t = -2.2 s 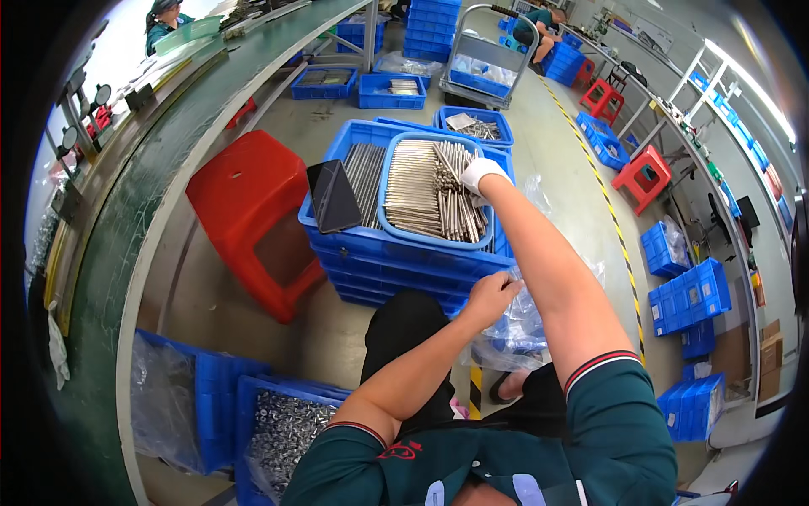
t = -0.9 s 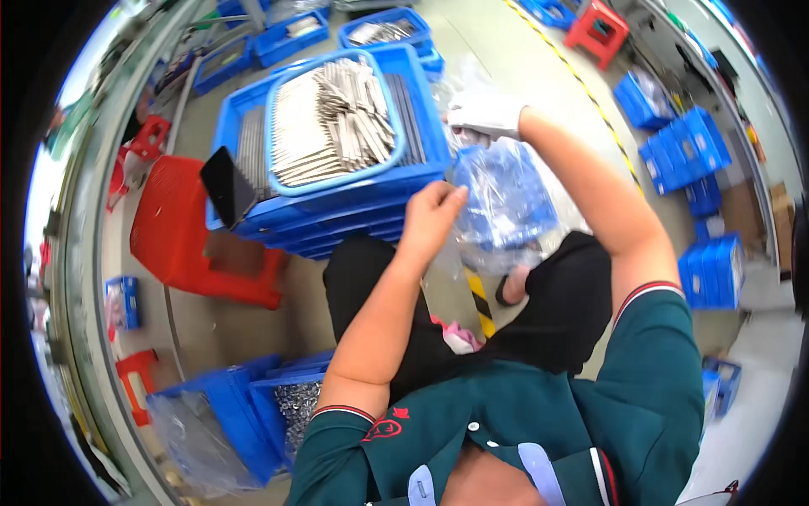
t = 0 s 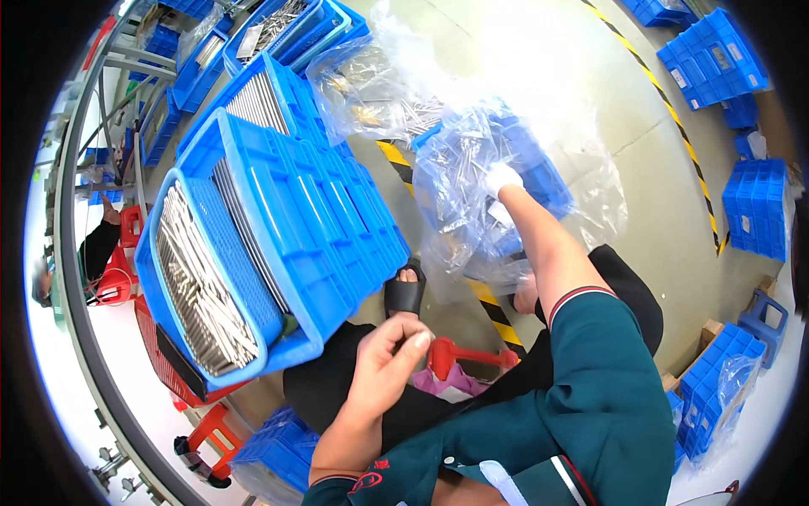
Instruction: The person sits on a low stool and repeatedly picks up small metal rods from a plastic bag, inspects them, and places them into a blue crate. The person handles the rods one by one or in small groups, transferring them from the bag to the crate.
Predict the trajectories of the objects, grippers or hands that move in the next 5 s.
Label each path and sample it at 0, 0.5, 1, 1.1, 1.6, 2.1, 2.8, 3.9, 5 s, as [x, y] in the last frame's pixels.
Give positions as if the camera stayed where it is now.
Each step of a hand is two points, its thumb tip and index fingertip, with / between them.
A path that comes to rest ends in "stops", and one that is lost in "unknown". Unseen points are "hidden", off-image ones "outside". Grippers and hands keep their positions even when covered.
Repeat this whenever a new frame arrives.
small metal gauge pin: hidden [413, 337] [406, 343] [402, 338] [405, 334] [424, 332] [432, 331] [437, 350] [464, 342]
left hand: [425, 338]/[426, 343] [405, 335]/[412, 339] [403, 341]/[410, 342] [402, 337]/[410, 339] [410, 330]/[414, 338] [427, 329]/[428, 337] [436, 327]/[434, 338] [439, 350]/[441, 349] [464, 335]/[460, 342]
right hand: [488, 178]/[491, 177] [462, 169]/[470, 171] [439, 146]/[446, 144] [458, 150]/[461, 152] [461, 171]/[462, 172] [459, 179]/[466, 174] [470, 160]/[468, 165] [500, 210]/[511, 207] [477, 178]/[484, 178]

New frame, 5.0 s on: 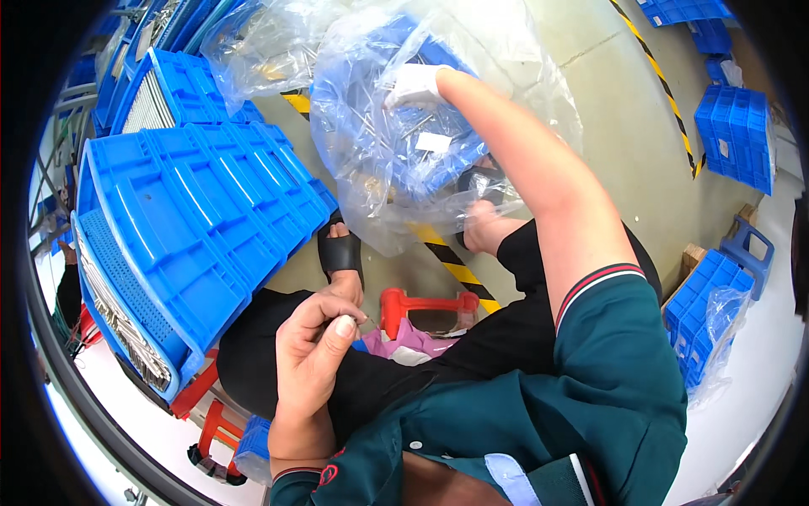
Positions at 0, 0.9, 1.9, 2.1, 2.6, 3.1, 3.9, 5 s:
clear plastic bag of rods: [402, 129] [401, 124] [361, 259] stops
bunch of metal rods: hidden hidden [322, 289] [294, 313] [283, 314] [295, 312] [294, 322] [310, 317]
small metal gauge pin: [358, 323] hidden hidden hidden hidden [261, 319] hidden hidden
left hand: [351, 318]/[358, 320] [345, 304]/[359, 307] [261, 314]/[283, 313] [257, 312]/[275, 314] [261, 316]/[271, 307] [252, 327]/[261, 316] [265, 330]/[273, 319] [292, 321]/[294, 306]
right hand: [389, 109]/[400, 107] [446, 87]/[448, 96] [325, 302]/[336, 294] [307, 329]/[317, 303] [297, 330]/[304, 299] [309, 335]/[314, 303] [302, 333]/[312, 311] [317, 334]/[336, 302]

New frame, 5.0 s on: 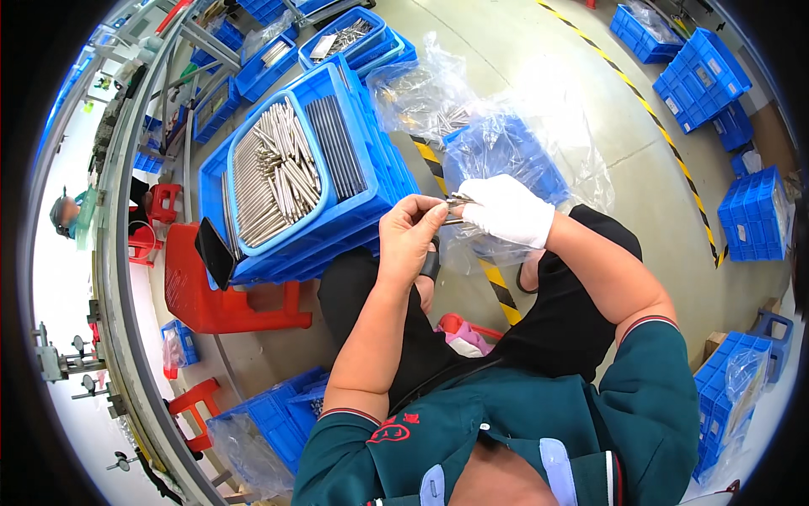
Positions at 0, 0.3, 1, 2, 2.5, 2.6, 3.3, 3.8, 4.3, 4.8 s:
bunch of metal rods: [456, 206] [460, 210] [453, 206] [455, 212] [456, 220] [456, 220] [478, 174] [448, 197] [455, 218] [442, 207]
left hand: [443, 206]/[443, 205] [436, 198]/[437, 201] [435, 199]/[442, 202] [438, 204]/[437, 202] [448, 211]/[446, 208] [449, 213]/[447, 208] [428, 190]/[441, 193] [437, 177]/[452, 166] [421, 176]/[422, 183] [416, 176]/[419, 180]
right hand: [460, 211]/[472, 208] [464, 212]/[476, 212] [461, 212]/[468, 209] [460, 215]/[470, 213] [465, 224]/[471, 220] [465, 223]/[470, 220] [462, 169]/[464, 176] [434, 160]/[433, 162] [444, 207]/[449, 222] [452, 223]/[451, 232]

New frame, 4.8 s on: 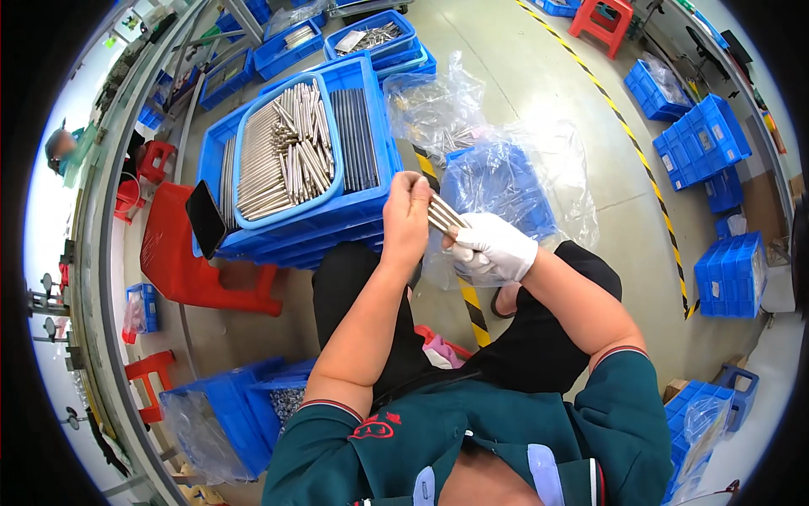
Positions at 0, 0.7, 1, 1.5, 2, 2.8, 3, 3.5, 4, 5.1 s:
bunch of metal rods: [446, 218] [470, 205] [468, 208] [475, 205] [459, 212] [461, 219] [459, 223] stops
left hand: [428, 183]/[428, 188] [442, 205]/[441, 205] [444, 215]/[443, 209] [437, 205]/[438, 203] [439, 213]/[437, 210] [436, 208]/[435, 204] [438, 213]/[437, 210] [439, 216]/[436, 215] [432, 207]/[439, 211] [438, 209]/[444, 209]
right hand: [453, 234]/[450, 242] [476, 219]/[480, 223] [475, 224]/[481, 224] [479, 220]/[484, 223] [469, 225]/[481, 227] [469, 232]/[475, 234] [467, 236]/[472, 237] [467, 236]/[475, 235] [465, 234]/[474, 237] [465, 229]/[475, 239]

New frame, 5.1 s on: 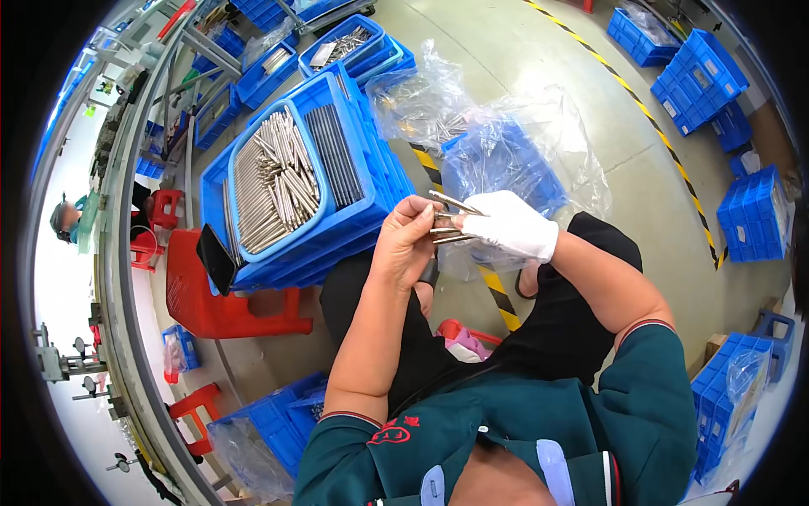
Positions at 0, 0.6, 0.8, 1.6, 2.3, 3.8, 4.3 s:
bunch of metal rods: [453, 220] [460, 221] [453, 231] [459, 238] [455, 239] [461, 240] [357, 211]
right hand: [457, 223]/[471, 231] [464, 228]/[476, 231] [460, 237]/[473, 238] [464, 242]/[478, 243] [458, 244]/[471, 243] [464, 241]/[478, 245] [373, 224]/[380, 220]

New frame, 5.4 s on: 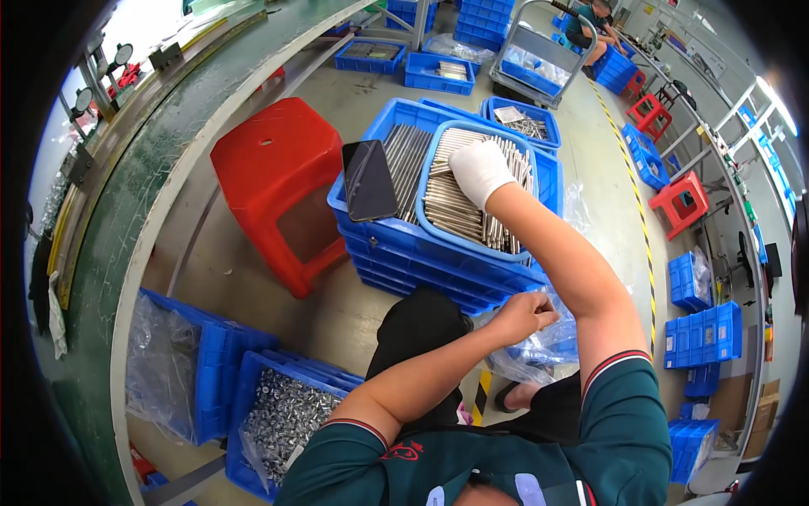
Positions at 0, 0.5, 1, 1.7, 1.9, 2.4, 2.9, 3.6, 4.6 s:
right hand: [467, 164]/[468, 169] [462, 161]/[461, 163] [473, 177]/[470, 175] [460, 176]/[470, 177] [459, 176]/[470, 175] [470, 181]/[482, 179] [470, 181]/[483, 180] [466, 171]/[463, 170] [453, 173]/[461, 173]

